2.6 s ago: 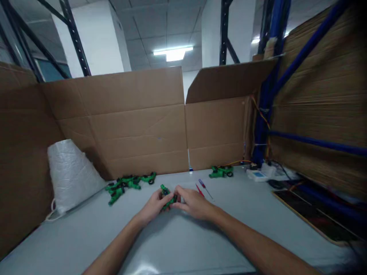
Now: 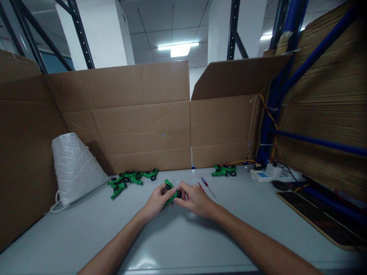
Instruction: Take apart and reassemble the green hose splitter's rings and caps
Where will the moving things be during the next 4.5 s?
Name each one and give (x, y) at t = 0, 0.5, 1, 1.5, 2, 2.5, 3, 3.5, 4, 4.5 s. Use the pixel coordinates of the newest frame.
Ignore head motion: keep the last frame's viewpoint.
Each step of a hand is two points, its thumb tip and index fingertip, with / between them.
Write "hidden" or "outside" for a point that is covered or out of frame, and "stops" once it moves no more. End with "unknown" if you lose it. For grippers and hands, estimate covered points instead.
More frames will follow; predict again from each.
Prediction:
right hand: (176, 201)/(180, 197) (177, 199)/(181, 199) (177, 197)/(182, 201) (178, 199)/(181, 200) (177, 201)/(181, 199) (178, 202)/(180, 198) (179, 203)/(181, 203) (180, 202)/(182, 204) (179, 202)/(181, 196) (179, 201)/(181, 200)

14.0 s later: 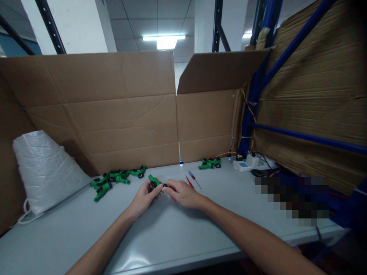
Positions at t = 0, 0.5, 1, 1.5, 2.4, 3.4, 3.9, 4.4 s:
right hand: (164, 189)/(170, 196) (164, 190)/(169, 196) (163, 194)/(167, 194) (163, 194)/(168, 195) (162, 190)/(165, 198) (162, 193)/(168, 198) (163, 198)/(166, 194) (161, 192)/(165, 199)

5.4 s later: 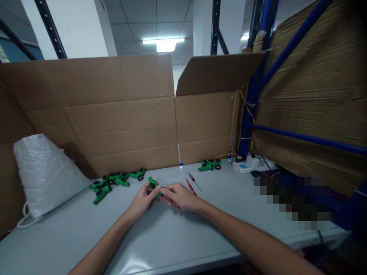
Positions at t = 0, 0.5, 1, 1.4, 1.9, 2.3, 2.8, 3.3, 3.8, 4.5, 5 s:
right hand: (160, 190)/(164, 200) (162, 195)/(166, 199) (161, 188)/(164, 201) (161, 187)/(163, 200) (162, 194)/(163, 192) (162, 197)/(165, 197) stops

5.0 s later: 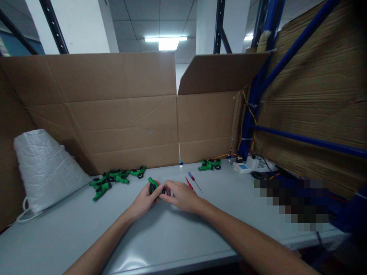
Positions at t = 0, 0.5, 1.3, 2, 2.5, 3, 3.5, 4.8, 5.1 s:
green hose splitter with black rings: (155, 187) (155, 186) (157, 188) (155, 188) (156, 188) (157, 187) (157, 188) (157, 193) (158, 194)
left hand: (163, 186)/(162, 189) (163, 187)/(162, 189) (159, 182)/(158, 184) (160, 183)/(156, 182) (160, 182)/(157, 184) (159, 182)/(157, 181) (156, 180)/(153, 175) (161, 188)/(157, 183) (162, 188)/(157, 183)

